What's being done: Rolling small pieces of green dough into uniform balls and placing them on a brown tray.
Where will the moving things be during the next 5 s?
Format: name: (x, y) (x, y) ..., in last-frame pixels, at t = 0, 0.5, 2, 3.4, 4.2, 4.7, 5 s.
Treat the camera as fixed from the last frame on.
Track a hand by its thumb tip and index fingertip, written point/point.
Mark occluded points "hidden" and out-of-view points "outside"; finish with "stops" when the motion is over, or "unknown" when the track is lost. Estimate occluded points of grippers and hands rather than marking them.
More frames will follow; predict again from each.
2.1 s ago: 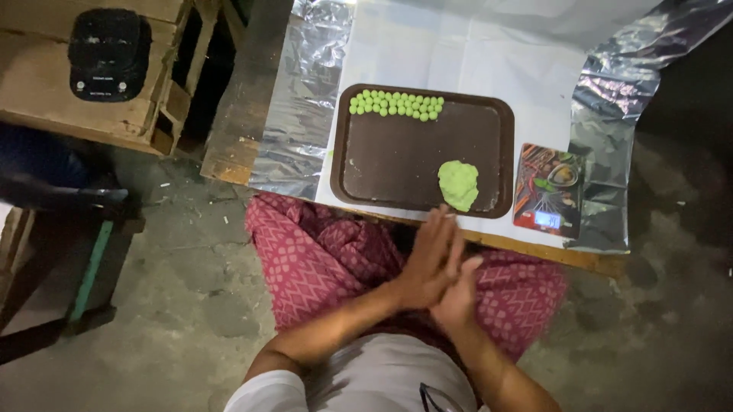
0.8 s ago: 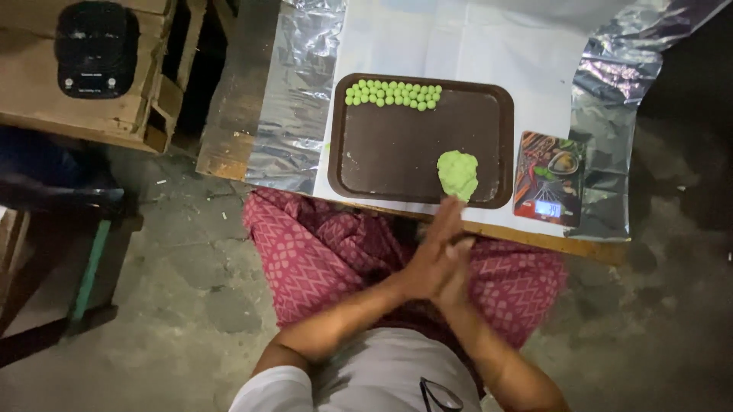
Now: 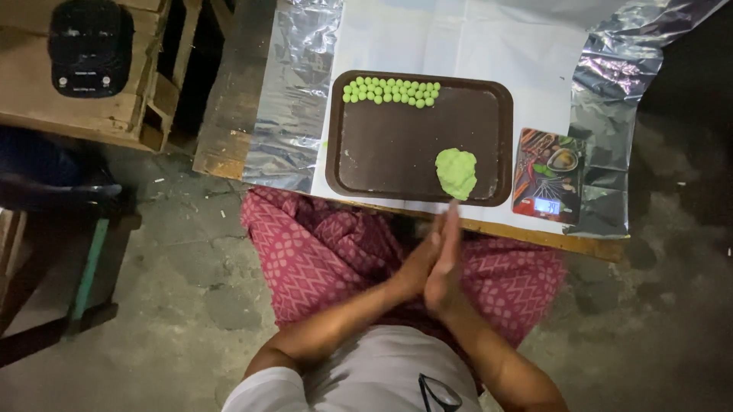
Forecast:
small piece of green dough: hidden hidden hidden hidden hidden (461, 205) (478, 216)
left hand: (434, 235)/(443, 210) (457, 247)/(467, 207) (417, 200)/(411, 181) (411, 199)/(413, 196) (422, 208)/(424, 194) (447, 210)/(454, 184) (444, 212)/(449, 179)
right hand: (448, 262)/(457, 203) (491, 216)/(492, 181) (440, 188)/(445, 179) (469, 132)/(477, 122) (455, 197)/(466, 188) (457, 208)/(462, 207) (484, 220)/(482, 214)

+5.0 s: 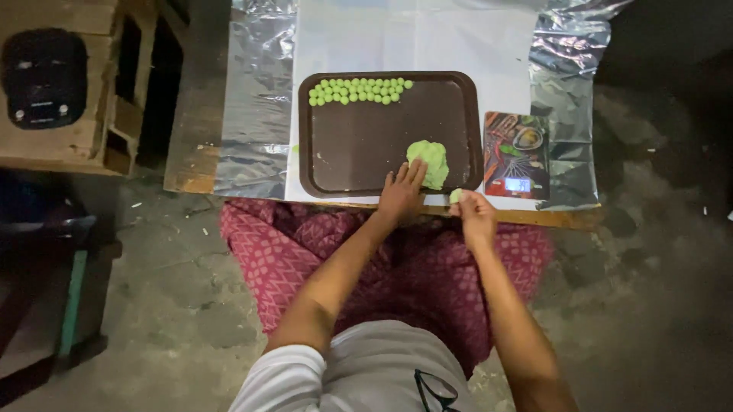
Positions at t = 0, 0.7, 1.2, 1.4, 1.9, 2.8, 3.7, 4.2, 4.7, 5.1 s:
small piece of green dough: (456, 196) (501, 166) (499, 167) (499, 169) (439, 199) (414, 228) (403, 228) (404, 227) (405, 238) (404, 235)
left hand: (423, 197)/(424, 164) (399, 220)/(400, 202) (398, 220)/(398, 204) (397, 220)/(398, 206) (416, 220)/(417, 210) (409, 223)/(405, 221) (394, 226)/(400, 227) (398, 230)/(404, 226) (398, 235)/(405, 233) (400, 237)/(408, 238)
right hand: (461, 198)/(459, 193) (534, 171)/(537, 168) (501, 170)/(509, 168) (498, 173)/(506, 170) (442, 203)/(444, 195) (410, 231)/(412, 217) (404, 226)/(403, 220) (400, 229)/(403, 221) (401, 238)/(404, 228) (401, 238)/(403, 224)

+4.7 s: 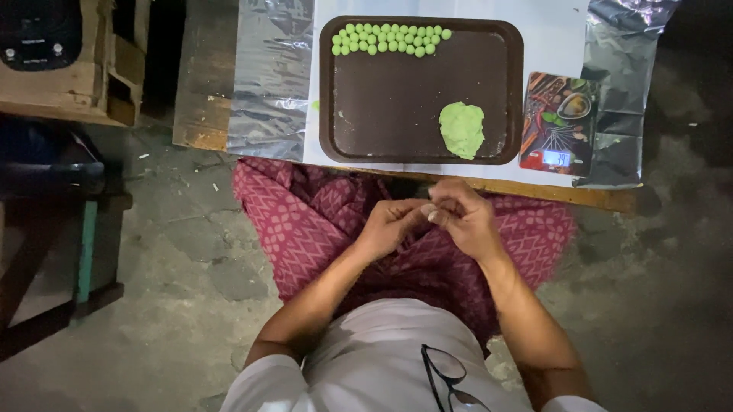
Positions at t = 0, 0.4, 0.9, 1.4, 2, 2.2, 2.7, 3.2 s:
small piece of green dough: (429, 212) (429, 210) (434, 210) (430, 223) (435, 219) (432, 219) (434, 216) (434, 230)
left hand: (423, 211)/(431, 209) (425, 212)/(433, 213) (425, 219)/(441, 208) (423, 220)/(433, 228) (424, 215)/(438, 231) (427, 218)/(438, 235) (426, 215)/(442, 225) (424, 227)/(433, 244)
right hand: (426, 214)/(431, 204) (428, 216)/(431, 201) (430, 210)/(434, 206) (427, 230)/(436, 220) (432, 220)/(435, 214) (427, 229)/(436, 220) (431, 216)/(434, 208) (431, 231)/(433, 225)

